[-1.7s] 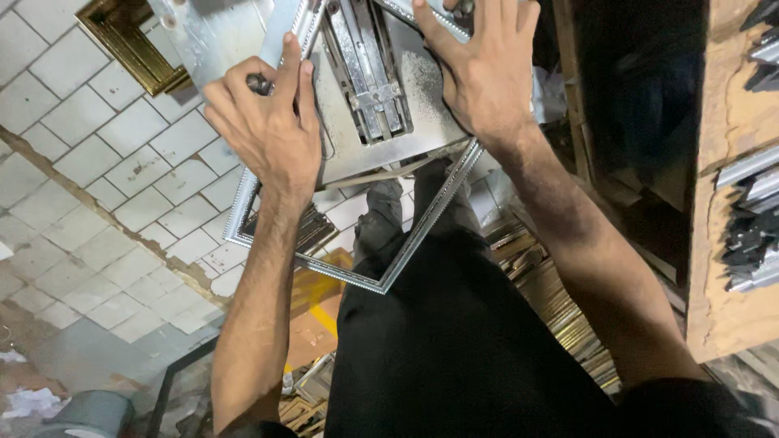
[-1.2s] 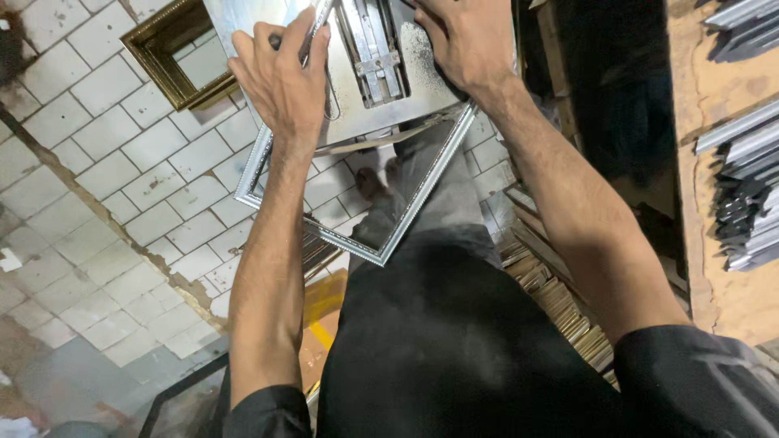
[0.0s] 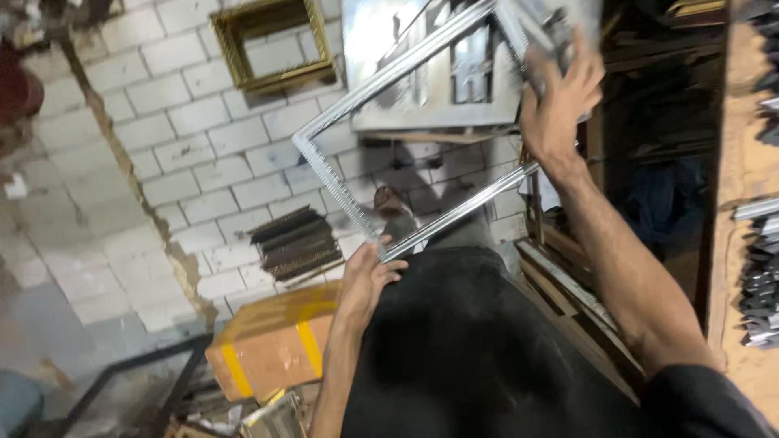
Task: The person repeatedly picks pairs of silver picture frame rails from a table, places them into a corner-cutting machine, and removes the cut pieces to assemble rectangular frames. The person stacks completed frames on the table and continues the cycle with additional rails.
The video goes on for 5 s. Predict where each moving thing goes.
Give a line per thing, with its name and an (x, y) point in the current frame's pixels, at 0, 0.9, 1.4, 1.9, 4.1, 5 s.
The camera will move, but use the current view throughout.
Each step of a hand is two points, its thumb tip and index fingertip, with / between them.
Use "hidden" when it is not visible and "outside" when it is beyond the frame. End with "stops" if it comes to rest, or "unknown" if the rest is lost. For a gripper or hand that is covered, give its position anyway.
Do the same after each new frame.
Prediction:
silver rectangular picture frame: (460, 213) (467, 232) (478, 199) (480, 199) outside hidden
short silver frame rail: hidden hidden hidden hidden outside (475, 66)
left hand: (366, 241)/(374, 235) (476, 42)/(458, 38) (416, 64)/(411, 39) (425, 53)/(416, 27) (763, 21)/outside (469, 113)/(449, 85)
right hand: (520, 88)/(521, 51) (487, 218)/(497, 220) (528, 70)/(532, 46) (515, 60)/(514, 34) outside outside

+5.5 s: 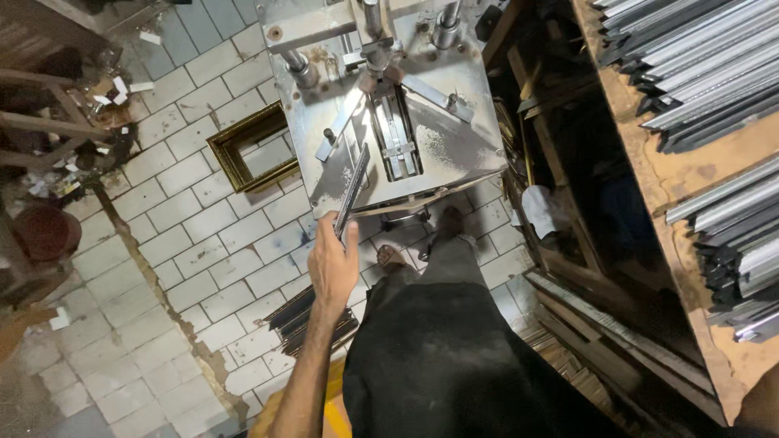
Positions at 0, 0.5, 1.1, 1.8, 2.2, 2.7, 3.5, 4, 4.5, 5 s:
short silver frame rail: (353, 192) (355, 148) (360, 120) (367, 114) (368, 116) (371, 114) outside outside hidden hidden
long silver frame rail: outside outside (467, 132) (465, 133) (470, 139) (472, 140) outside stops
short silver frame rail: hidden hidden hidden hidden hidden hidden hidden (680, 58) (424, 141) (362, 120)
long silver frame rail: hidden hidden hidden hidden hidden hidden hidden outside (638, 202) (465, 132)
left hand: (352, 225)/(335, 213) (346, 191)/(341, 164) (365, 143)/(356, 127) (365, 138)/(356, 124) (368, 147)/(360, 132) (362, 142)/(353, 129) (664, 96)/(679, 52) (664, 95)/(658, 75) (413, 174)/(404, 153) (361, 142)/(353, 125)

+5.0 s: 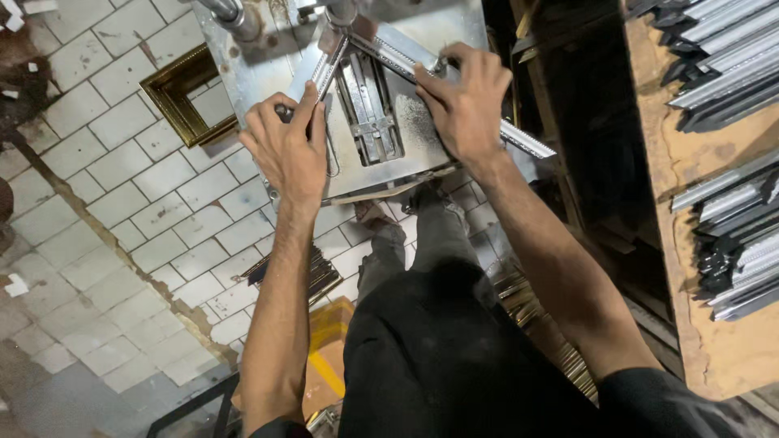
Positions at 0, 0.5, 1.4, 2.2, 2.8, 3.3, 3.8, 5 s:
short silver frame rail: hidden hidden hidden hidden hidden (495, 94) (402, 62) hidden
long silver frame rail: outside outside outside outside (613, 195) (470, 248) (427, 240) (419, 232)
short silver frame rail: (323, 79) (330, 83) (334, 79) hidden hidden (319, 285) (310, 274) (334, 246)
long silver frame rail: (450, 95) (451, 102) (461, 100) (403, 200) (312, 210) (293, 129) (305, 126) (305, 133)
left hand: (324, 108)/(312, 86) (331, 113)/(319, 93) (335, 106)/(324, 86) (354, 205)/(354, 186) (284, 240)/(255, 221) (293, 170)/(290, 138) (319, 131)/(309, 103) (348, 74)/(303, 30)
right hand: (419, 94)/(419, 74) (414, 86)/(406, 67) (410, 85)/(414, 70) (539, 188)/(554, 158) outside (544, 132)/(542, 92) (418, 88)/(414, 65) unknown

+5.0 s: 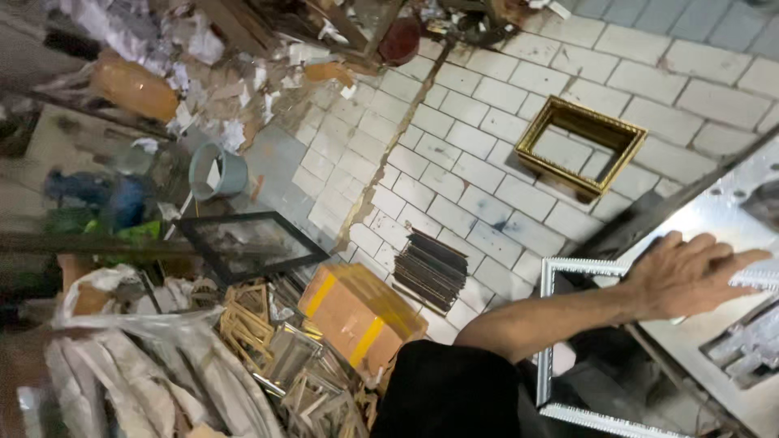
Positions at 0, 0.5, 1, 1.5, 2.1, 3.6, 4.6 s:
short silver frame rail: hidden outside outside (733, 435) (489, 322) (532, 338) (500, 328)
long silver frame rail: (615, 425) (661, 423) (679, 426) (584, 397) (596, 293) (650, 278) (636, 293)
short silver frame rail: (545, 335) (548, 324) (568, 320) (519, 266) (757, 424) outside (743, 365)
long silver frame rail: (651, 270) (678, 264) (712, 257) (666, 268) outside outside (593, 403)
left hand: (760, 292)/outside (763, 290)/(778, 248) (569, 389)/(569, 388) (491, 306)/(498, 309) outside (731, 296)/(742, 280) (568, 281)/(544, 262)

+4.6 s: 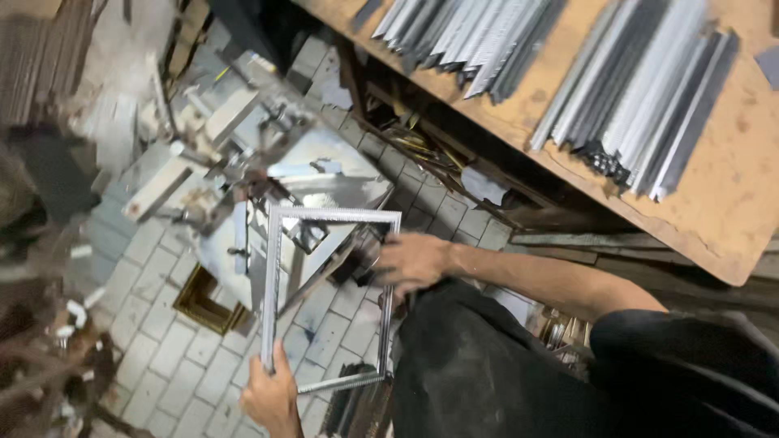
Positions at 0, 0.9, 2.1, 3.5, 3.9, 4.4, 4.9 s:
short silver frame rail: hidden (465, 44) (265, 249) (257, 216) (263, 218) (260, 215) (335, 121)
long silver frame rail: hidden hidden hidden (349, 177) (355, 181) (352, 181) (453, 116)
left hand: (280, 331)/(268, 349) (469, 70)/(461, 70) (285, 282)/(266, 262) (267, 228)/(253, 224) (274, 236)/(263, 232) (269, 235)/(259, 232) (345, 251)/(334, 240)
right hand: (388, 280)/(374, 264) (688, 11)/outside unknown

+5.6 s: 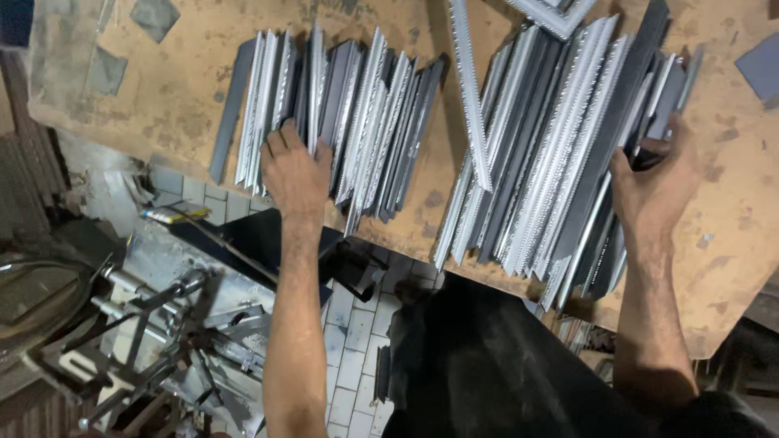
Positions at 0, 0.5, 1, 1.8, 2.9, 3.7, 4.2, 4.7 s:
short silver frame rail: (312, 97) (245, 190) (236, 346) (224, 334) (225, 337) (281, 433) outside outside
long silver frame rail: (615, 134) (629, 108) (385, 253) (281, 294) (283, 287) (314, 376) (326, 325) (238, 394)
left hand: (321, 143)/(288, 124) (279, 222)/(258, 214) (261, 374)/(242, 367) (238, 351)/(225, 348) (238, 343)/(223, 339) (307, 370)/(295, 361) (307, 353)/(281, 343) (258, 414)/(233, 417)
right hand: (611, 155)/(660, 124) (620, 135)/(640, 135) (405, 263)/(384, 253) (261, 300)/(243, 300) (259, 294)/(261, 288) (336, 365)/(323, 341) unknown

